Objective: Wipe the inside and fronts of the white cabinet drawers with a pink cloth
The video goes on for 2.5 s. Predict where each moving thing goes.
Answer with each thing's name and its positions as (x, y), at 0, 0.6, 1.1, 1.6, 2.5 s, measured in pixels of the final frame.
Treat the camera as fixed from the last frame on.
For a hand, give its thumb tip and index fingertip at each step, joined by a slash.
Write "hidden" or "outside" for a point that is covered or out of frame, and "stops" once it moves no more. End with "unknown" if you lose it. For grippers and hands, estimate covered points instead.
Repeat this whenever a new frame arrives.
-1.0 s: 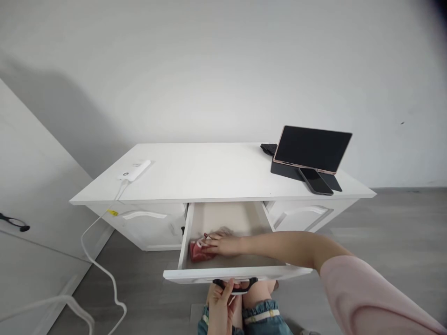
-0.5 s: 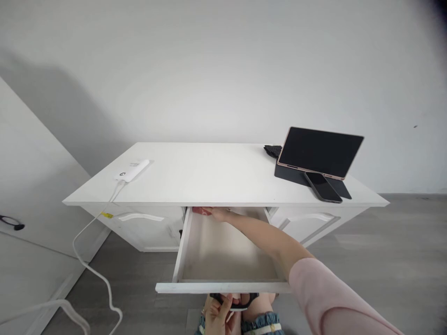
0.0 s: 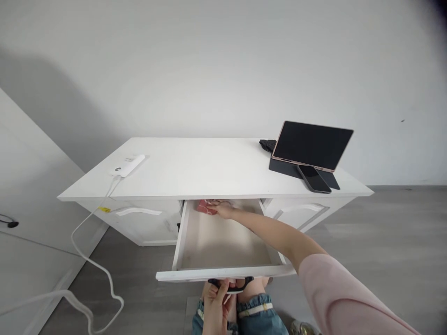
pink cloth: (206, 207) (225, 255) (231, 210) (230, 201) hidden
left hand: (227, 278)/(221, 291) (230, 280)/(223, 287) (230, 281)/(223, 289) (229, 279)/(223, 287) (230, 277)/(227, 279)
right hand: (216, 212)/(206, 207) (231, 257)/(226, 258) (241, 211)/(230, 208) (238, 203)/(231, 198) unknown

